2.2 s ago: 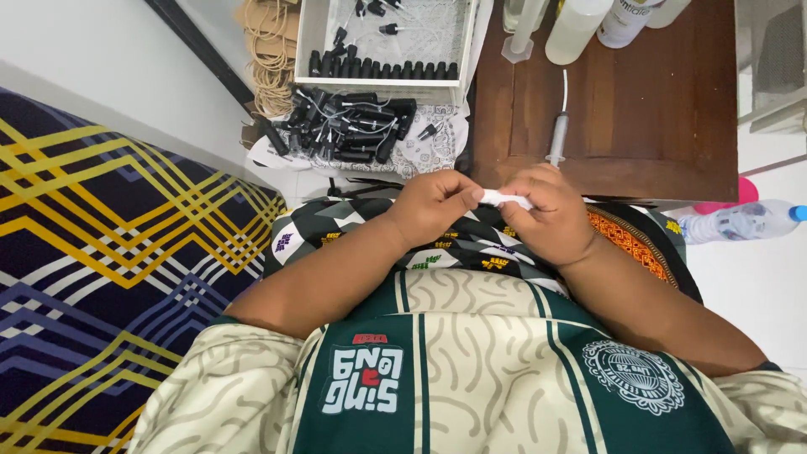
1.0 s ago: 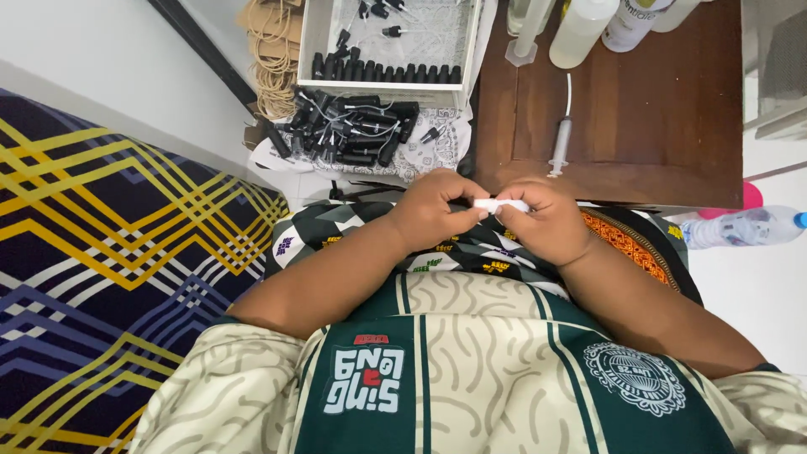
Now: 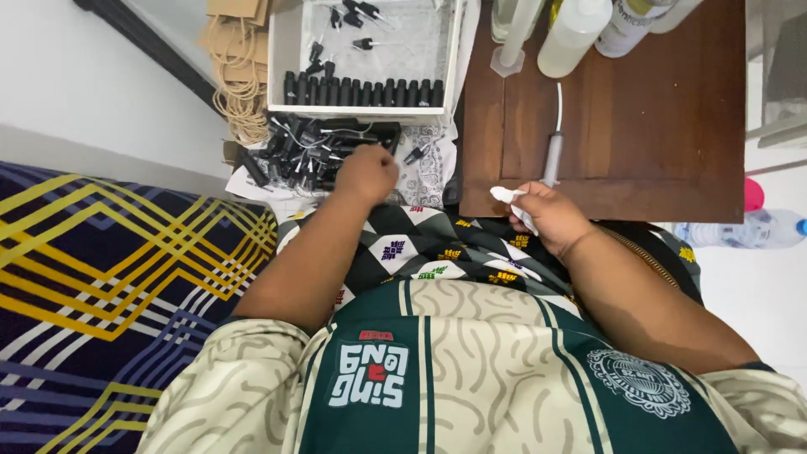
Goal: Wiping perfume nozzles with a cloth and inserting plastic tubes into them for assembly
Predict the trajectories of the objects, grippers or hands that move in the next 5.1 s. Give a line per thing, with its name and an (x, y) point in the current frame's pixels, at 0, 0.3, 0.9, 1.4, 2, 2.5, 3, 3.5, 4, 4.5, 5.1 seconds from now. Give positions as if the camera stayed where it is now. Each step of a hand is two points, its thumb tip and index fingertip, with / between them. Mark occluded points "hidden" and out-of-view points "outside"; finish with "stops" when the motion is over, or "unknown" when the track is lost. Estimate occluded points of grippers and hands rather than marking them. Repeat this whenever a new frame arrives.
white tissue cloth: (512, 202) (522, 203) (528, 213) (525, 194) (504, 212) (493, 220) (502, 208) (545, 171) (501, 241) (493, 269) (487, 277)
black spray nozzle with plastic tube: (415, 155) (413, 154) (411, 163) (480, 191) (500, 219) (494, 234) (488, 243) (480, 235) (488, 240) (489, 250) (464, 257)
left hand: (394, 166)/(391, 161) (417, 173)/(417, 152) (416, 168)/(411, 160) (476, 181)/(483, 188) (490, 218)/(489, 228) (491, 231)/(489, 237) (487, 238)/(485, 241) (474, 228)/(482, 228) (483, 218)/(491, 213) (493, 249)/(506, 229) (490, 247)/(480, 262)
right hand: (509, 201)/(513, 200) (520, 200)/(523, 197) (527, 204)/(529, 196) (531, 194)/(535, 184) (515, 219)/(502, 207) (490, 231)/(489, 220) (511, 215)/(511, 209) (551, 179)/(551, 181) (494, 245)/(485, 243) (497, 238)/(489, 262) (476, 267)/(475, 272)

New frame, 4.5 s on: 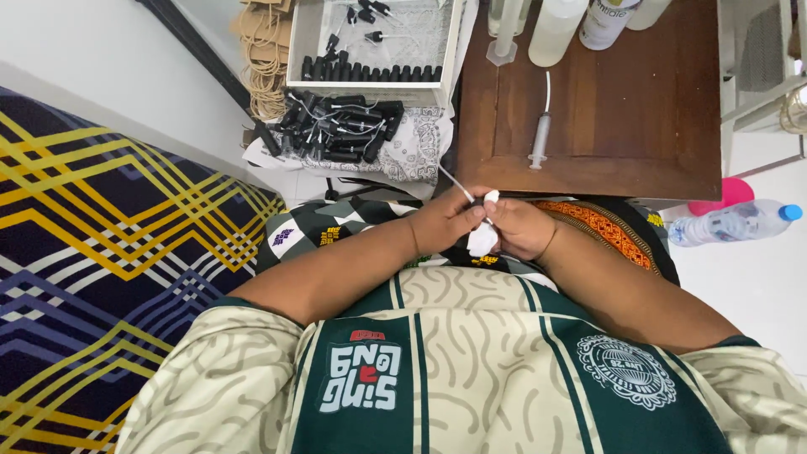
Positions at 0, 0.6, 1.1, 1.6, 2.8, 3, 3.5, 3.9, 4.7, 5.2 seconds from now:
white tissue cloth: (483, 232) (477, 242) (470, 223) (468, 226) (477, 202) (469, 202) (471, 196) (474, 189) (460, 190) (462, 193)
black spray nozzle with plastic tube: (477, 203) (456, 212) (448, 199) (443, 201) (436, 201) (433, 199) stops
small clear plastic cap: hidden hidden hidden hidden (463, 207) (457, 205) (446, 192) stops
left hand: (481, 208)/(494, 192) (479, 206)/(471, 226) (471, 189)/(465, 206) (467, 192)/(467, 212) (462, 205)/(464, 198) (459, 200)/(460, 192) (450, 189)/(455, 183) (457, 199)/(451, 185) (456, 198)/(457, 182) (452, 196)/(456, 176)
right hand: (486, 202)/(479, 226) (467, 231)/(466, 236) (465, 207)/(467, 221) (458, 214)/(461, 222) (457, 206)/(457, 182) (457, 205)/(453, 177) (464, 193)/(454, 179) (481, 191)/(467, 179) (469, 196)/(458, 182) (462, 199)/(460, 187)

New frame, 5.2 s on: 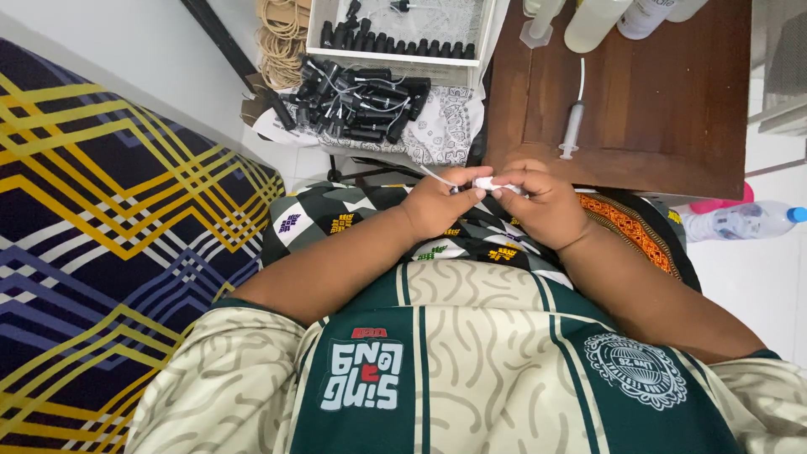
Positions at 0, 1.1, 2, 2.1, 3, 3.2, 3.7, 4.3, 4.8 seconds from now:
white tissue cloth: (496, 185) (498, 187) (498, 192) (498, 193) (497, 192) (498, 202) (500, 196) (495, 192) (501, 206)
left hand: (484, 187)/(488, 167) (481, 188)/(495, 168) (484, 196)/(489, 182) (484, 195)/(489, 181) (486, 196)/(488, 184) (490, 199)/(493, 186) (486, 190)/(482, 190) (482, 177)/(480, 179) (490, 197)/(490, 184)
right hand: (495, 192)/(494, 179) (500, 189)/(502, 183) (498, 192)/(504, 187) (497, 193)/(503, 187) (501, 194)/(506, 193) (498, 196)/(494, 191) stops

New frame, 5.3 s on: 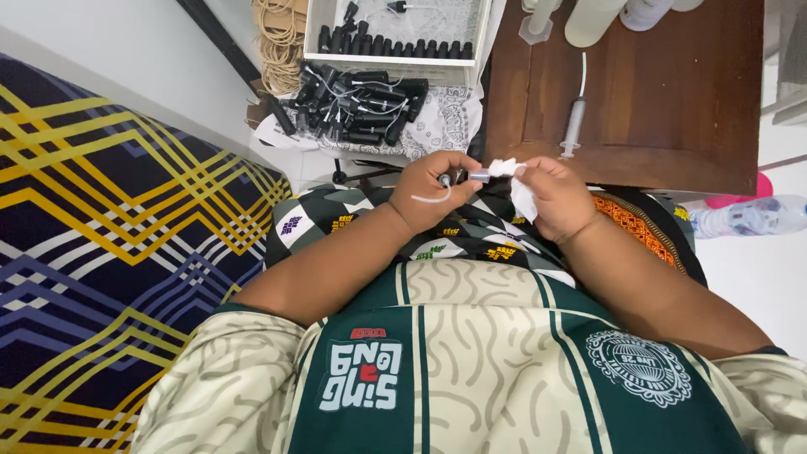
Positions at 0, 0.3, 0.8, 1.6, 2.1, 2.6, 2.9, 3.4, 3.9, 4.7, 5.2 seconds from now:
white tissue cloth: (516, 184) (509, 192) (498, 193) (518, 177) (534, 178) (541, 165) (542, 158) (530, 151) (516, 161) (526, 156) (531, 136)
black spray nozzle with plastic tube: (448, 179) (451, 184) (456, 185) (441, 162) (460, 108) (559, 315) (584, 223) (513, 178) (512, 177) (515, 192) (508, 175)
left hand: (479, 183)/(475, 165) (483, 186)/(482, 167) (479, 196)/(477, 170) (468, 165)/(454, 169) (466, 107)/(476, 101) (576, 347)/(542, 356) (626, 257)/(623, 259) (518, 161)/(517, 164) (512, 165)/(513, 167) (513, 194)/(513, 196) (514, 161)/(518, 167)
right hand: (515, 173)/(516, 171) (505, 185)/(504, 170) (488, 200)/(487, 187) (516, 175)/(513, 170) (535, 175)/(530, 180) (544, 164)/(539, 161) (546, 158)/(545, 152) (539, 157)/(542, 145) (520, 165)/(518, 166) (546, 148)/(545, 150) (556, 145)/(554, 149)

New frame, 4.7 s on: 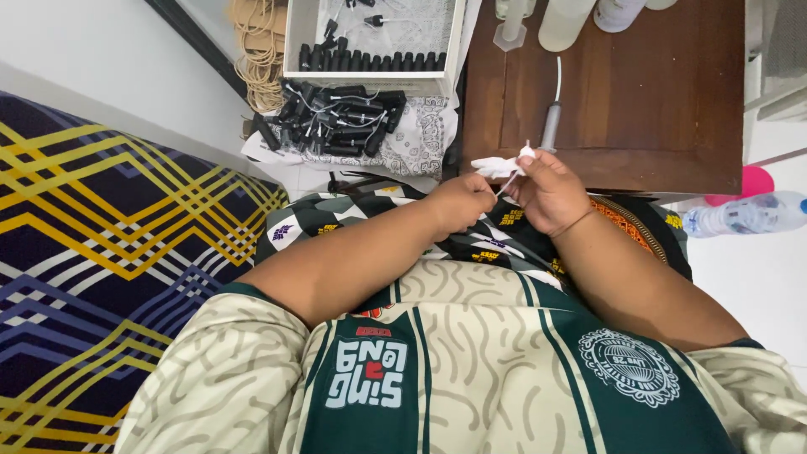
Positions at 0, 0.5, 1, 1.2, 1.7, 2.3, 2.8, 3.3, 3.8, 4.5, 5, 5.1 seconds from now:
white tissue cloth: (501, 164) (504, 144) (492, 164) (491, 165) (541, 131) (513, 191) (506, 200) (507, 207) (505, 206) stops
black spray nozzle with plastic tube: (493, 199) (484, 184) (488, 191) (491, 196) (477, 206) (480, 173) (492, 177) (496, 184) (492, 185) (489, 188) stops
left hand: (490, 202)/(492, 204) (488, 170)/(494, 176) (493, 181)/(495, 189) (500, 191)/(499, 197) (494, 182)/(498, 192) (473, 166)/(479, 154) (487, 172)/(483, 165) (493, 181)/(491, 177) (489, 181)/(490, 176) (487, 183)/(486, 179) stops
right hand: (520, 156)/(519, 157) (529, 153)/(527, 156) (502, 174)/(493, 173) (501, 173)/(494, 170) (556, 136)/(551, 139) (483, 201)/(492, 153) (482, 195)/(489, 169) (484, 198)/(490, 190) (481, 200)/(489, 194) (477, 202)/(489, 199) stops

